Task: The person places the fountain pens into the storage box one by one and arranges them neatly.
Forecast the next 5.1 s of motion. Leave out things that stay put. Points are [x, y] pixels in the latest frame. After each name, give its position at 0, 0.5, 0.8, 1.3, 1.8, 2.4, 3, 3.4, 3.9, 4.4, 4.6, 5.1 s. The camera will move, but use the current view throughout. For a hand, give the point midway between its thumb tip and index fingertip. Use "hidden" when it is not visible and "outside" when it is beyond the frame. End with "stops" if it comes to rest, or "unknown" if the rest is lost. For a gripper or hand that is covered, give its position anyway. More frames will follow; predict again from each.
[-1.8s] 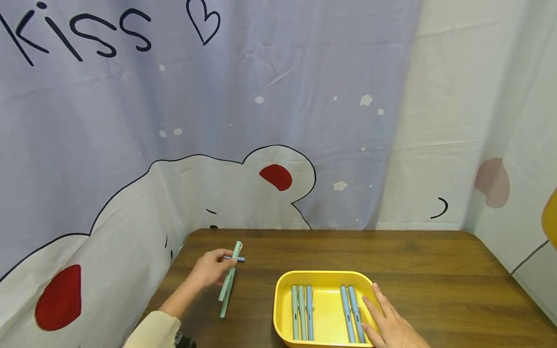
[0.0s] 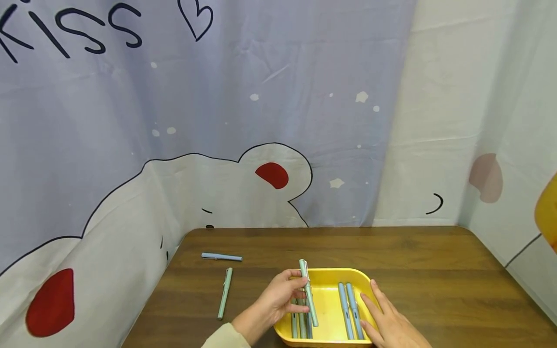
light green fountain pen: [309, 293] [325, 304] [329, 305] [335, 307] [336, 309] stops
left hand: [304, 275] [319, 287] [323, 287] [330, 291] [332, 295] [334, 300] [330, 281] [327, 280] [324, 280] [327, 280] [327, 279] [310, 264]

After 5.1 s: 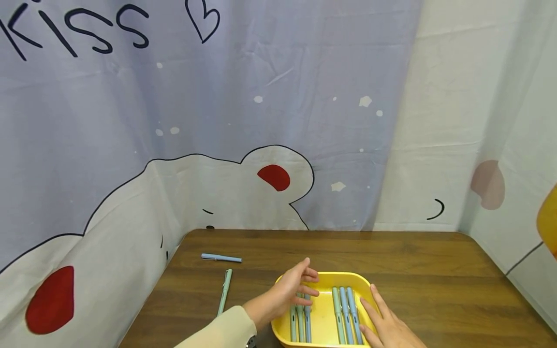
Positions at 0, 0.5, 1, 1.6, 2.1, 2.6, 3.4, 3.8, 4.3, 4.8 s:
left hand: [311, 267] [279, 254] [246, 255] [224, 271] [219, 282] [224, 284] stops

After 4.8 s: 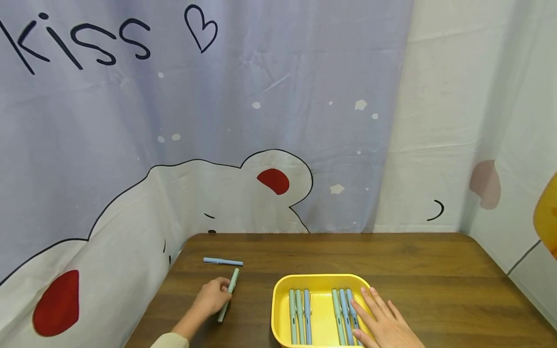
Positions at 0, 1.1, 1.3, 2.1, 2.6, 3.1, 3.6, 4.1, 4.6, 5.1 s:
light green fountain pen: [228, 295] [254, 284] [261, 284] [290, 291] [304, 298] [312, 303] [318, 307] [323, 312] [326, 314] [330, 316]
left hand: [229, 287] [256, 275] [262, 274] [288, 281] [303, 287] [311, 293] [315, 298] [320, 302] [323, 303] [328, 305]

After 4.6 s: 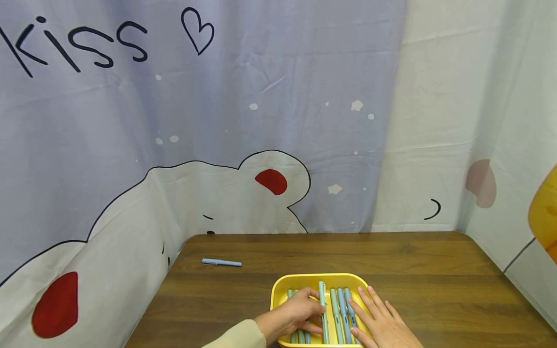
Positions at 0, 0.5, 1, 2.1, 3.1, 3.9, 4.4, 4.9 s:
left hand: [321, 302] [326, 305] [326, 308] [311, 282] [229, 250] [222, 259] [224, 269] [226, 270]

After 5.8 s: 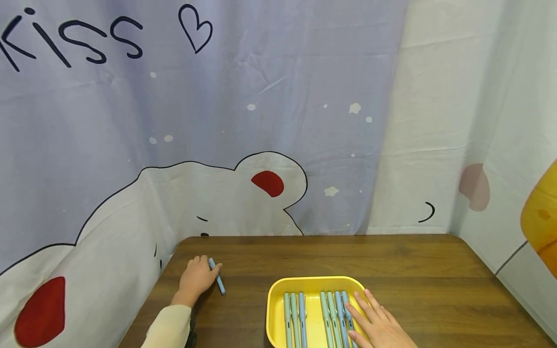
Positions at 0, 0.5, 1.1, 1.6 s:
light blue fountain pen: [217, 276] [213, 272] [220, 273] [235, 270]
left hand: [214, 265] [212, 270] [220, 262] [236, 259]

